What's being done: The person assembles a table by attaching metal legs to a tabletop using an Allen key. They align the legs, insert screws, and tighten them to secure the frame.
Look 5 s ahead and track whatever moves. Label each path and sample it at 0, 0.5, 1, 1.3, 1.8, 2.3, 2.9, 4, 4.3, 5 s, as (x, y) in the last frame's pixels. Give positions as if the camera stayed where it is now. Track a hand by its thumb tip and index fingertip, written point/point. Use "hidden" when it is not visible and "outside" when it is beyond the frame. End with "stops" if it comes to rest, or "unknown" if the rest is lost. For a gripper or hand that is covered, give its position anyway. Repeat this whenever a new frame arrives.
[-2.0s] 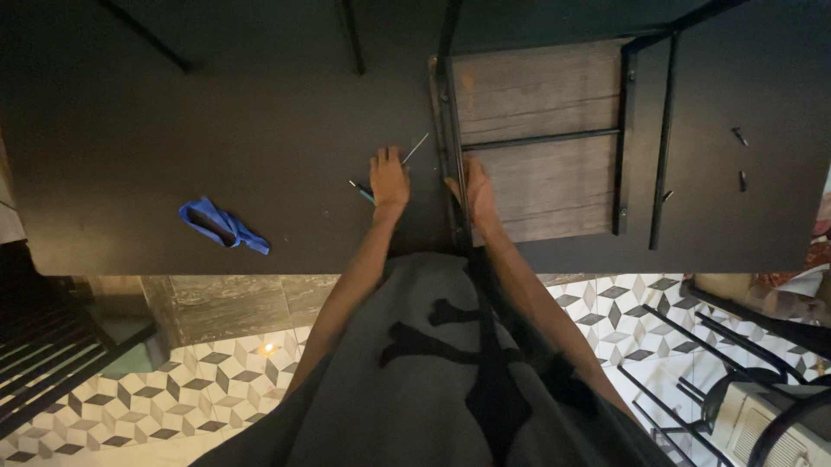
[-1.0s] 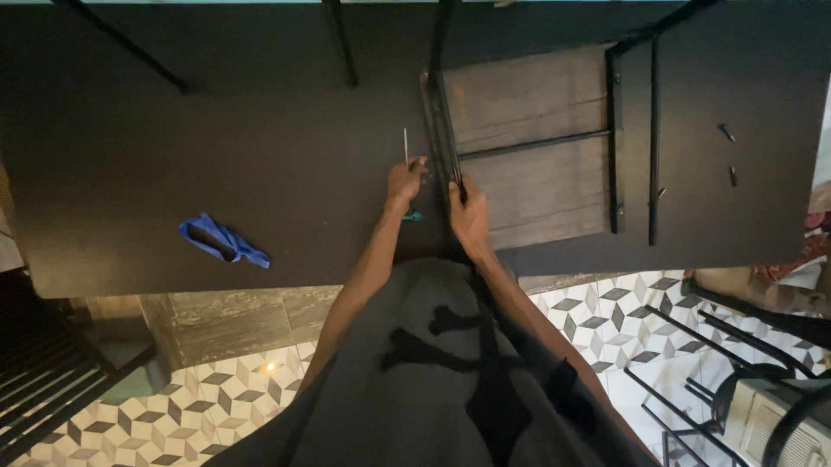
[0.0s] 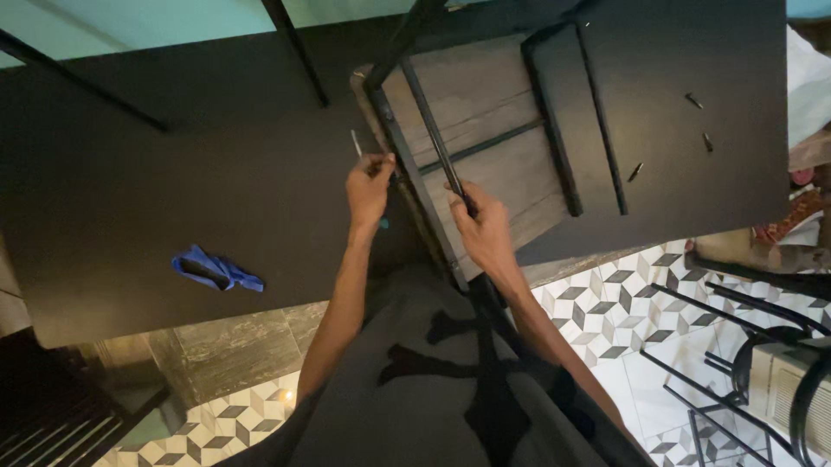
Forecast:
small wooden table with black metal legs: (478, 145) (463, 154) (551, 141) (615, 127) (641, 116) (678, 107) (689, 112) (688, 113) (689, 112) (699, 112)
teal and black T-handle Allen key: (371, 187) (365, 164) (461, 124) (535, 103) (574, 113) (655, 123) outside outside outside outside
left hand: (390, 156)/(389, 162) (398, 134)/(389, 147) (511, 97)/(487, 113) (593, 76)/(560, 92) (634, 74)/(598, 90) (603, 82)/(669, 102) (645, 96)/(646, 64) (654, 122)/(661, 110) stops
right hand: (453, 198)/(450, 185) (498, 181)/(486, 176) (628, 152)/(604, 144) (700, 133)/(671, 126) (713, 136)/(683, 136) (734, 123)/(672, 112) outside outside outside outside

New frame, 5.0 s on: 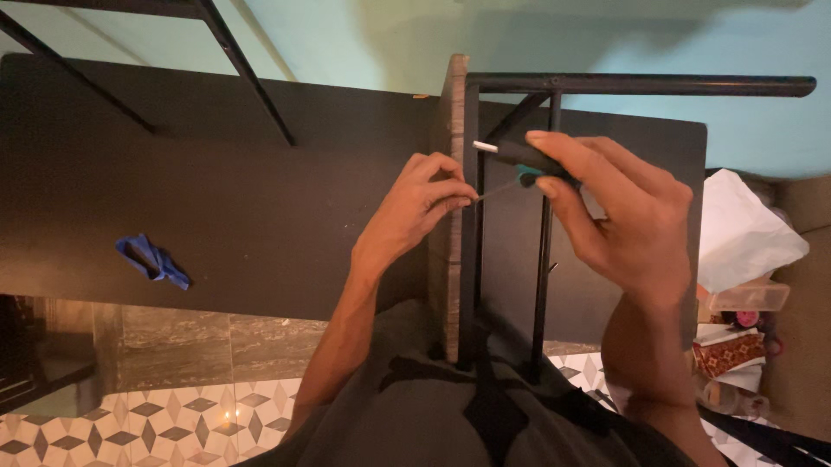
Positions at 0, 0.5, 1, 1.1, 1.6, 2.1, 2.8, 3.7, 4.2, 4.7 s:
small wooden table with black metal legs: (483, 204) (486, 209) (483, 208) (483, 208) (484, 207) (480, 204) (471, 201) (471, 201) (467, 202) (465, 199)
teal and black T-handle Allen key: (530, 169) (514, 194) (527, 181) (529, 181) (498, 175) (529, 196) (508, 192) (426, 173) (468, 202) (484, 178)
left hand: (471, 205)/(477, 197) (474, 206)/(490, 191) (481, 205)/(490, 187) (485, 207)/(498, 186) (480, 196)/(489, 180) (494, 205)/(498, 192) (498, 212)/(489, 176) (448, 195)/(455, 149) (445, 201)/(504, 150) (478, 218)/(507, 150)
right hand: (536, 176)/(540, 133) (538, 184)/(510, 173) (550, 182)/(525, 166) (558, 177)/(522, 164) (526, 192)/(511, 148) (521, 209)/(523, 136) (519, 215)/(509, 164) (614, 101)/(604, 104) (453, 212)/(458, 196) (452, 205)/(460, 201)

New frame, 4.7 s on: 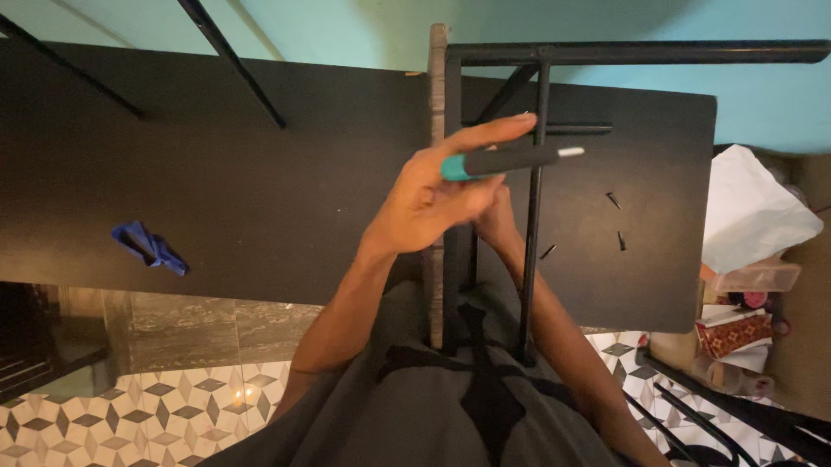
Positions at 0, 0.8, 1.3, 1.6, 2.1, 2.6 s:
small wooden table with black metal legs: (470, 184) (471, 187) (477, 185) (477, 185) (491, 187) (494, 193)
teal and black T-handle Allen key: (491, 162) (472, 153) (503, 151) (509, 176) (505, 151) (541, 171)
left hand: (484, 204)/(515, 132) (492, 177)/(521, 159) (474, 173)/(493, 152) (482, 165)/(506, 173) (484, 190)/(491, 169) (486, 196)/(498, 181)
right hand: (456, 191)/(465, 186) (462, 195)/(469, 182) (553, 131)/(552, 139) (590, 169)/(557, 150) (511, 170)/(502, 146) (557, 188)/(553, 144)

